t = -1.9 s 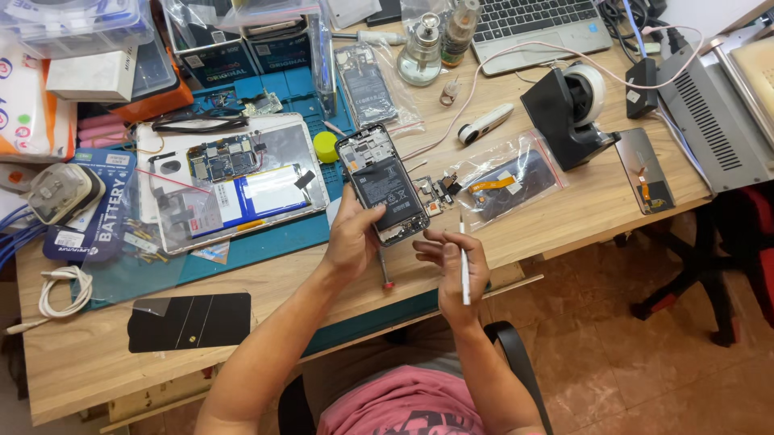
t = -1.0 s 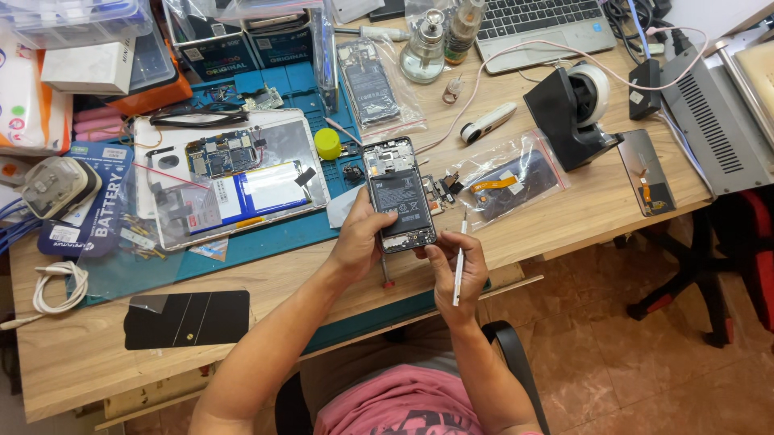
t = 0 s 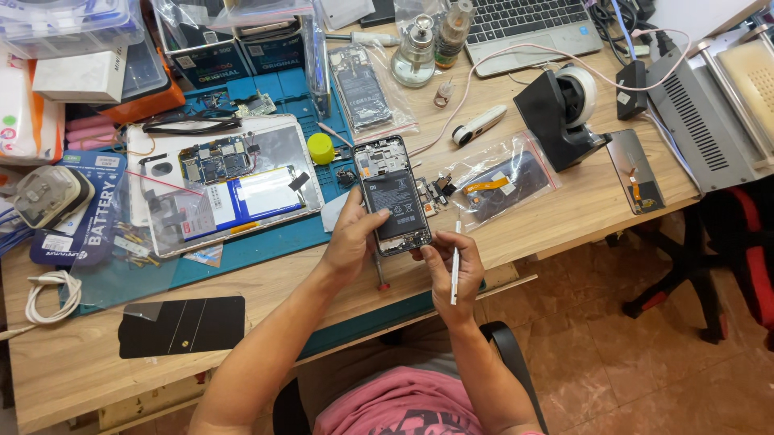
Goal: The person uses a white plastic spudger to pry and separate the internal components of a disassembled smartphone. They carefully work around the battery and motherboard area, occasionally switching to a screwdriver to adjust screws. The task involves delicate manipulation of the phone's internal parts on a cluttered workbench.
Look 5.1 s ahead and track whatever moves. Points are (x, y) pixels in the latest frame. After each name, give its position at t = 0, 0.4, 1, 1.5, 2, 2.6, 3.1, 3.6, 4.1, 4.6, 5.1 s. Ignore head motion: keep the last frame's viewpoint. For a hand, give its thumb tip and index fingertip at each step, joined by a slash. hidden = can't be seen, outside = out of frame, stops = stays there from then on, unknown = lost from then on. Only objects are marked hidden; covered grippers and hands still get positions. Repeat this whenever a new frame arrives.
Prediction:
opened smartphone with exposed battery: (392, 196) (393, 196) (398, 197) (414, 281) (404, 273) (397, 267) stops
white pen-shaped spudger: (456, 262) (458, 261) (476, 254) (491, 238) (485, 225) (481, 229) (486, 234) (480, 239) (479, 240) (485, 245) (472, 247)
left hand: (386, 207)/(383, 181) (388, 204)/(384, 184) (359, 193)/(384, 190) (387, 233)/(419, 231) (417, 246)/(424, 229) (402, 235)/(408, 217) (404, 235)/(412, 217) (401, 232)/(409, 216) (401, 233)/(409, 217) (405, 230)/(413, 210) (407, 233)/(413, 212)
right hand: (426, 249)/(439, 235) (428, 247)/(441, 233) (451, 235)/(459, 222) (452, 227)/(454, 210) (483, 204)/(467, 189) (451, 224)/(455, 211) (457, 226)/(460, 222) (455, 230)/(459, 227) (456, 231)/(458, 227) (452, 234)/(462, 227) (438, 240)/(447, 236)

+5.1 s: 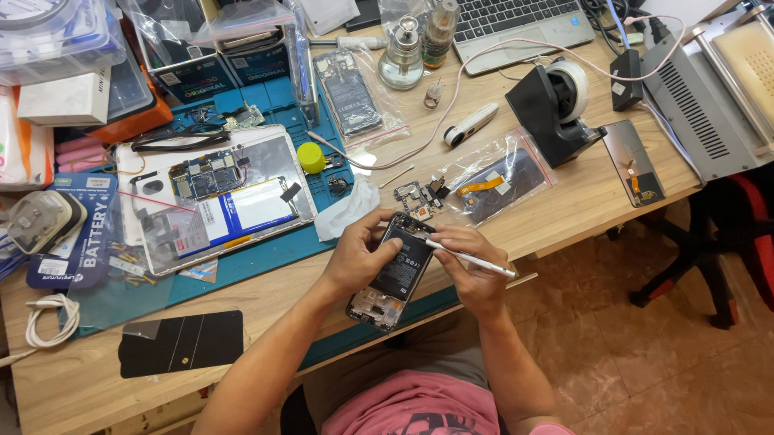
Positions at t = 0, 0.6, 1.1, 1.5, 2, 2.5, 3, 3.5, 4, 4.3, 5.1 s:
opened smartphone with exposed battery: (393, 272) (391, 274) (395, 273) (395, 274) (395, 273) (396, 273) (398, 287) (397, 288) (396, 288) (397, 288) (416, 282)
white pen-shaped spudger: (466, 256) (468, 258) (471, 269) (467, 254) (466, 249) (481, 252) (472, 234) (464, 239) (459, 247) (463, 241) (503, 259)
left hand: (400, 242)/(406, 220) (400, 243)/(406, 218) (399, 241)/(406, 218) (398, 238)/(406, 221) (398, 238)/(404, 220) (398, 239)/(405, 219) (406, 253)/(418, 235) (408, 255)/(419, 237) (410, 255)/(421, 236) (411, 255)/(422, 235) (413, 261)/(431, 237)
right hand: (431, 249)/(439, 245) (432, 251)/(440, 247) (434, 256)/(442, 252) (437, 243)/(445, 239) (440, 240)/(445, 236) (454, 239)/(459, 236) (444, 232)/(448, 224) (430, 237)/(434, 228) (423, 240)/(426, 237) (430, 237)/(435, 232) (479, 253)/(479, 249)

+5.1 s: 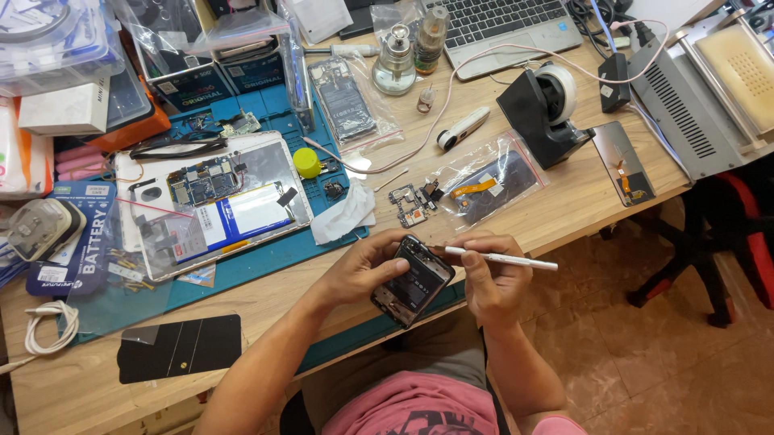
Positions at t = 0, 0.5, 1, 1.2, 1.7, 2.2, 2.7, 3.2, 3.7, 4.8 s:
opened smartphone with exposed battery: (412, 282) (409, 282) (404, 287) (402, 290) (405, 298) (405, 295) (408, 292) (411, 289) stops
white pen-shaped spudger: (496, 257) (496, 271) (491, 258) (483, 251) (478, 248) (477, 256) (473, 267) (468, 265) (467, 253) (466, 249)
left hand: (409, 262)/(427, 238) (401, 265)/(417, 245) (402, 258)/(409, 236) (404, 257)/(409, 215) (406, 264)/(411, 233) (405, 258)/(408, 229) (406, 256)/(411, 227) (408, 257)/(413, 228) (408, 255)/(412, 224) (407, 252)/(410, 221)
right hand: (473, 252)/(473, 248) (469, 266)/(471, 261) (461, 246)/(467, 245) (455, 242)/(458, 238) (453, 240)/(455, 237) (456, 247)/(459, 245) (443, 256)/(449, 251) (437, 259)/(444, 253) (449, 247)/(453, 244) (454, 242)/(455, 242)

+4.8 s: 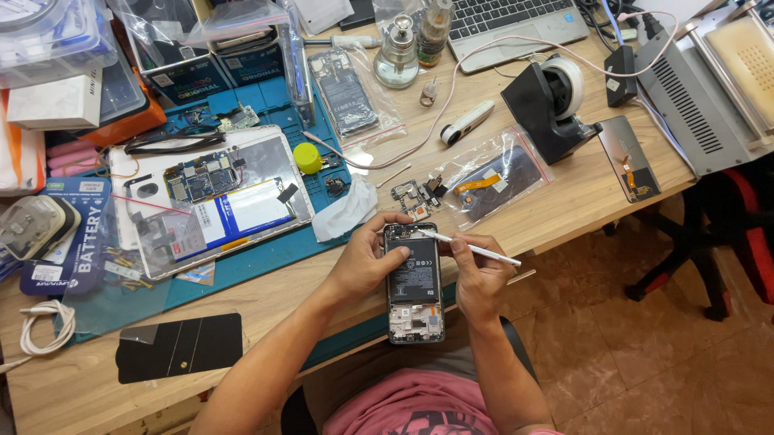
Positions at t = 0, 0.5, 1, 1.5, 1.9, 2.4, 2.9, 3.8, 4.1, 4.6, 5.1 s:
opened smartphone with exposed battery: (414, 283) (413, 282) (412, 282) (412, 281) (412, 283) (413, 250) (423, 237) (424, 244) (418, 244) (387, 211) (385, 213)
white pen-shaped spudger: (469, 247) (468, 247) (469, 247) (469, 246) (466, 243) (473, 260) (496, 238) (436, 167) (455, 151) (456, 256) (452, 252)
left hand: (410, 249)/(412, 218) (408, 250)/(411, 219) (407, 249)/(409, 218) (407, 250)/(409, 219) (407, 251)/(410, 220) (395, 242)/(391, 198) (374, 229)/(374, 200) (402, 283)/(415, 234) (409, 263)/(408, 241) (384, 227)/(373, 212) (382, 226)/(372, 213)
right hand: (457, 239)/(458, 239) (458, 239)/(457, 239) (455, 238)/(456, 238) (456, 238)/(456, 238) (456, 237)/(456, 237) (450, 253)/(455, 246) (492, 227)/(484, 223) (419, 176)/(413, 177) (430, 151)/(426, 148) (435, 257)/(432, 252) (433, 252)/(432, 249)

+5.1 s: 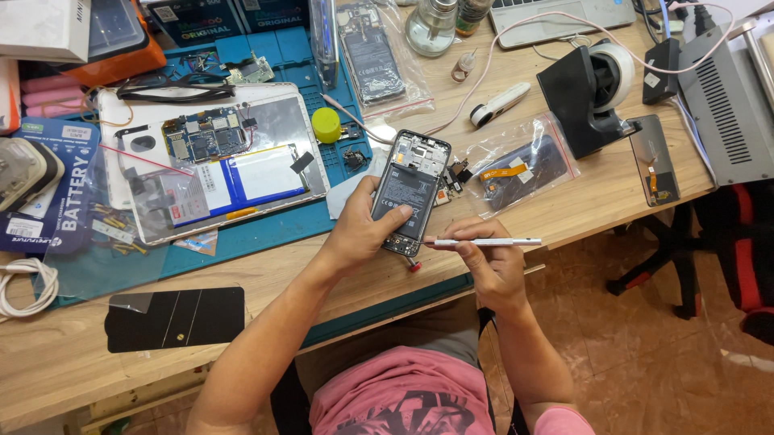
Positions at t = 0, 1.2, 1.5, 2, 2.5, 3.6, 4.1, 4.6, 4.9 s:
opened smartphone with exposed battery: (409, 192) (414, 198) (413, 197) (412, 195) (414, 196) (393, 176) (386, 170) stops
white pen-shaped spudger: (483, 243) (477, 226) (475, 234) (474, 262) (477, 230) (482, 245) (473, 256) (464, 253) (447, 257)
left hand: (405, 206)/(393, 191) (407, 212)/(397, 194) (407, 210)/(395, 194) (404, 209)/(393, 191) (407, 209)/(396, 191) (394, 189)/(383, 178) stops
right hand: (463, 241)/(459, 237) (455, 232)/(451, 233) (455, 236)/(457, 234) (440, 259)/(442, 254) (455, 234)/(452, 235) (465, 235)/(460, 234) (450, 239)/(451, 236) (441, 235)/(446, 232) (423, 240)/(432, 236)

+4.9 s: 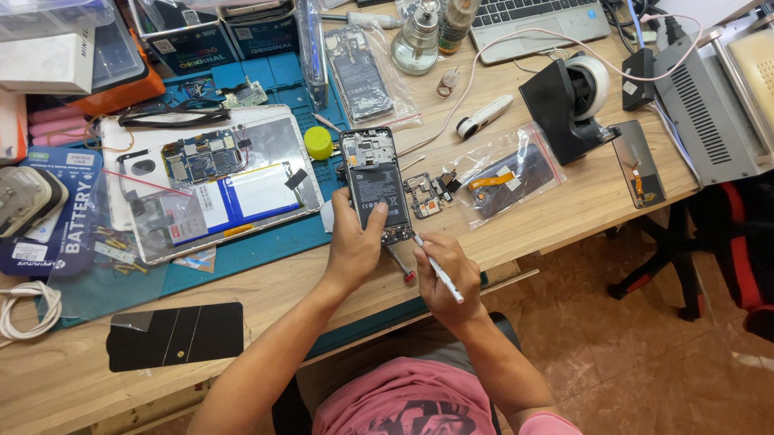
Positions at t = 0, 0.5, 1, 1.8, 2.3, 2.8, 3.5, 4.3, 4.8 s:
opened smartphone with exposed battery: (376, 187) (377, 188) (377, 188) (385, 192) (389, 196) stops
white pen-shaped spudger: (438, 267) (463, 248) (466, 241) (476, 243) (464, 246) (456, 258) (481, 247) (473, 262) (469, 261)
right hand: (414, 252)/(422, 248) (443, 237)/(439, 236) (447, 233)/(441, 233) (456, 234)/(452, 237) (438, 242)/(440, 237) (423, 251)/(423, 247) (467, 246)/(461, 238) (436, 262)/(444, 253) (430, 262)/(437, 253)

